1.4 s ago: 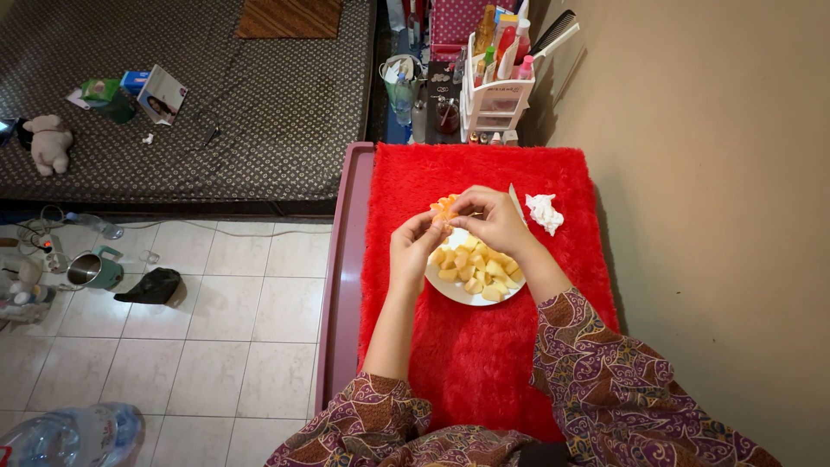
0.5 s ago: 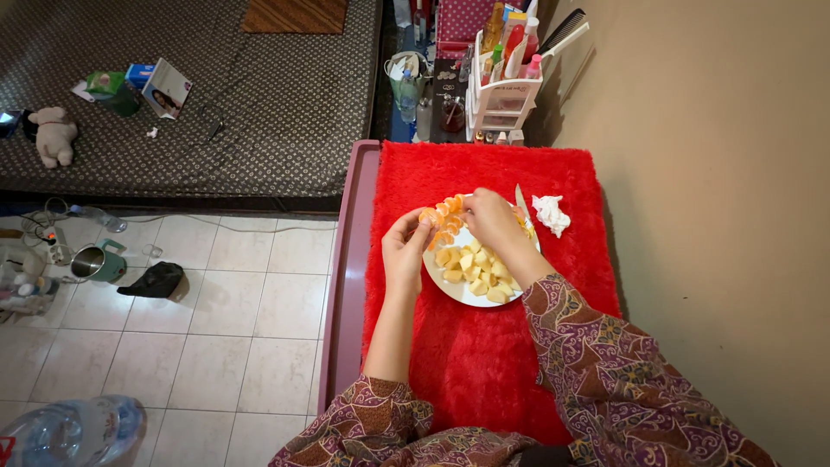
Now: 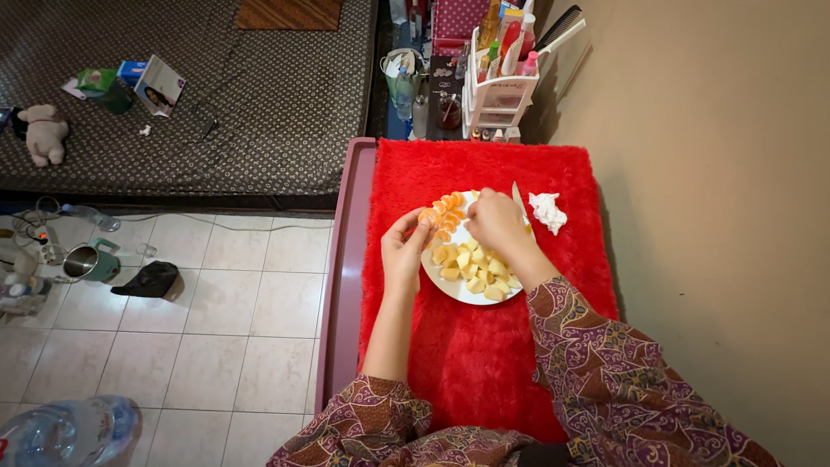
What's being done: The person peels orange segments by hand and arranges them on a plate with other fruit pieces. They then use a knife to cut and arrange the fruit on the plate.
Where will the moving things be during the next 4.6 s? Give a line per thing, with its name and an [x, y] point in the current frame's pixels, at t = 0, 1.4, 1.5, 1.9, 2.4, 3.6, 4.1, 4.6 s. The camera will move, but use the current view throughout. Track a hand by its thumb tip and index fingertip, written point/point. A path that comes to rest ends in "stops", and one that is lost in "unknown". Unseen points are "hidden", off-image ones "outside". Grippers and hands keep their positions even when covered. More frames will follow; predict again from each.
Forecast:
left hand: [427, 219]/[426, 210] [413, 213]/[415, 207] [410, 213]/[412, 207] [417, 216]/[417, 208] [429, 217]/[429, 211] [415, 211]/[415, 205] [435, 215]/[436, 207] [442, 215]/[438, 211]
right hand: [470, 225]/[470, 220] [448, 217]/[454, 210] [450, 224]/[451, 218] [446, 231]/[446, 227] [447, 208]/[439, 202] [454, 222]/[449, 215] [449, 210]/[440, 204] [448, 216]/[450, 211]

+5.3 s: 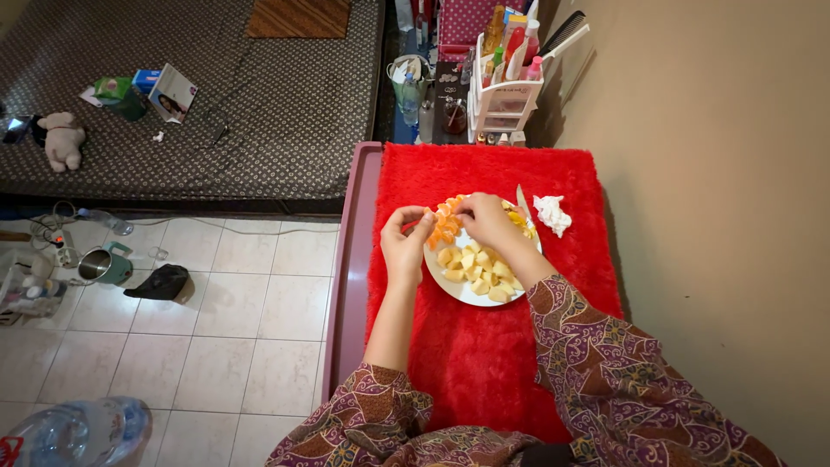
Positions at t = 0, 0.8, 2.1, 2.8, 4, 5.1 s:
crumpled white tissue: [552, 214] [552, 214] [543, 210] [546, 231] hidden hidden
peeled orange segment: [429, 213] [451, 213] [438, 230] stops
left hand: [429, 214]/[425, 210] [451, 216]/[446, 212] [434, 229]/[432, 223] [522, 233]/[529, 213] [496, 260]/[501, 196] [486, 222]/[474, 186]
right hand: [460, 215]/[457, 211] [457, 215]/[457, 213] [534, 217]/[540, 205] [536, 230]/[539, 222] [521, 237]/[513, 194] [503, 242]/[487, 209]

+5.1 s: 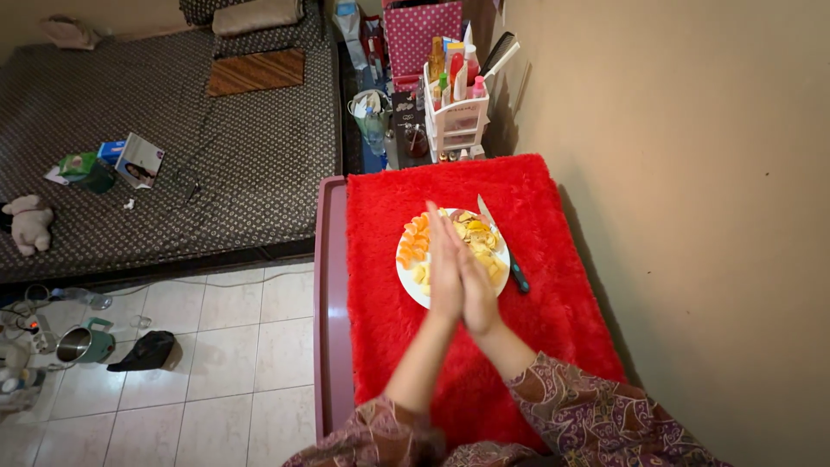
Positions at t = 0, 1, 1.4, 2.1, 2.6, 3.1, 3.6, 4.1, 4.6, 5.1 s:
crumpled white tissue: hidden [490, 251] [504, 233] [488, 244] [491, 232] [489, 237] [487, 219] [491, 229] [486, 237] [485, 242]
left hand: [444, 240]/[430, 207] [414, 235]/[388, 213] [450, 289]/[405, 259] [446, 291]/[401, 258] [440, 288]/[402, 261] [435, 286]/[401, 260] [428, 283]/[396, 262] [423, 281]/[393, 262] [420, 281]/[393, 262] [412, 283]/[388, 263]
right hand: [462, 255]/[445, 227] [498, 235]/[488, 241] [502, 233]/[498, 218] [481, 269]/[474, 262] [480, 256]/[478, 250] [482, 261]/[482, 258] [473, 237]/[474, 233] [486, 246]/[480, 242] [483, 258]/[483, 257] [483, 262]/[480, 259]

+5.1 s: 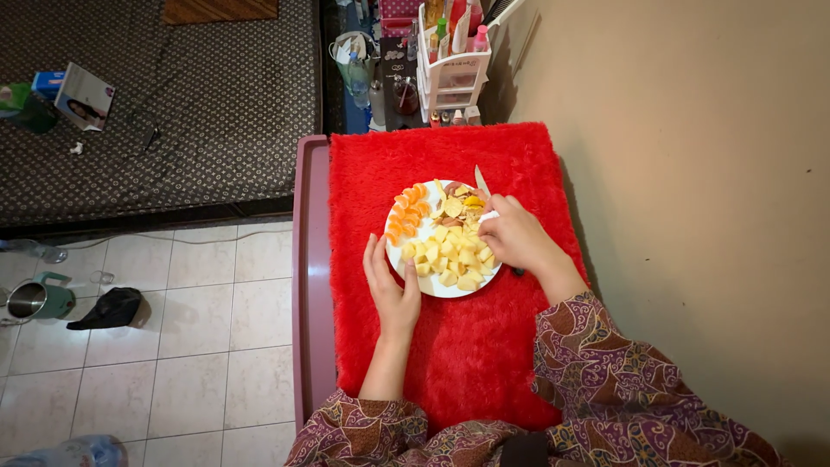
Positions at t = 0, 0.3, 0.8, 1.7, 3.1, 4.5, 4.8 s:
crumpled white tissue: [488, 218] [491, 199] [492, 212] [517, 215] [487, 238] [486, 195] [539, 169]
kitchen knife with dark handle: [485, 189] [485, 189] [485, 189] [485, 189] [434, 226] [472, 235] [457, 224]
left hand: [408, 259]/[383, 237] [408, 260]/[383, 238] [409, 261]/[385, 239] [409, 260]/[389, 239] [426, 248]/[441, 238] [450, 261]/[469, 266] [434, 252]/[450, 259]
right hand: [484, 239]/[481, 236] [481, 219]/[481, 215] [490, 237]/[486, 233] [505, 219]/[509, 217] [482, 243]/[476, 223] [488, 205]/[491, 201] [558, 163]/[550, 161]

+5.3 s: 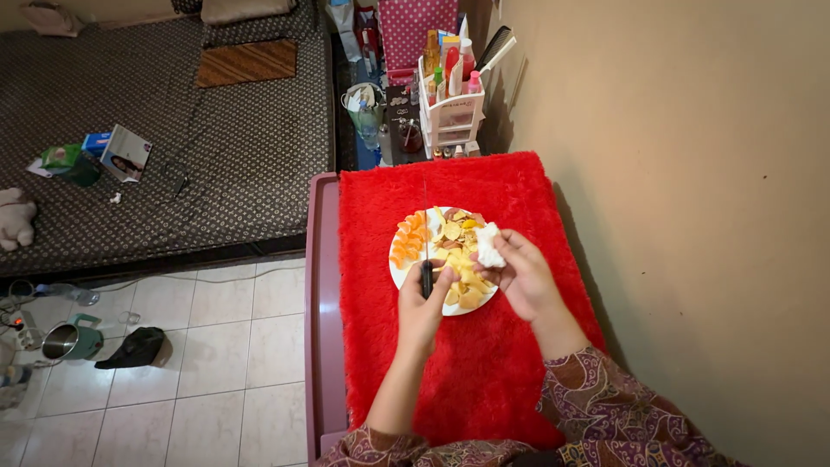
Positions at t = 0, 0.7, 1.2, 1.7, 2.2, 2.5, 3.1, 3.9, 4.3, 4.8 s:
crumpled white tissue: [489, 245] [463, 270] [462, 269] [459, 259] [456, 267] [456, 271] [465, 279] [483, 224] [481, 225] [486, 219]
kitchen knife with dark handle: [427, 250] [422, 250] [424, 250] [422, 248] [418, 251] [424, 255] [446, 248] [465, 262] stops
left hand: [451, 272]/[444, 265] [447, 276]/[438, 264] [451, 285]/[441, 264] [444, 270]/[440, 273] [445, 274]/[436, 268] [448, 275]/[441, 275] [449, 284]/[446, 280] [457, 288]/[451, 280] stops
right hand: [500, 240]/[492, 239] [474, 267]/[472, 258] [469, 275]/[469, 264] [477, 259]/[467, 264] [468, 268]/[466, 263] [468, 266]/[467, 272] [472, 274]/[468, 263] [495, 231]/[487, 216] [495, 231]/[487, 218] [503, 226]/[496, 215]

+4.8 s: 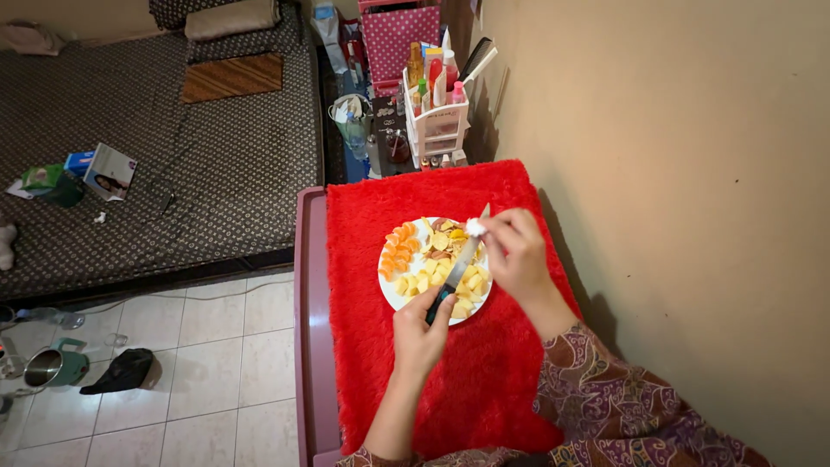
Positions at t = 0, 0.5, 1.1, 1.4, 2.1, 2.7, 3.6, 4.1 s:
crumpled white tissue: [476, 227] [496, 211] [443, 266] [478, 217] [507, 197] [435, 255] [445, 270] [438, 252]
kitchen knife with dark handle: [458, 269] [444, 264] [456, 257] [454, 266] [443, 260] [441, 257] [434, 262] [440, 274]
left hand: [452, 297]/[446, 290] [438, 292]/[429, 277] [447, 294]/[436, 276] [448, 297]/[437, 278] [431, 290]/[438, 284] [431, 291]/[435, 287] [430, 298]/[432, 316] [436, 308]/[433, 330]
right hand: [493, 234]/[485, 223] [510, 221]/[508, 208] [459, 273]/[457, 264] [493, 225]/[490, 215] [515, 208]/[513, 196] [454, 265]/[447, 258] [463, 275]/[459, 266] [454, 248]/[449, 243]

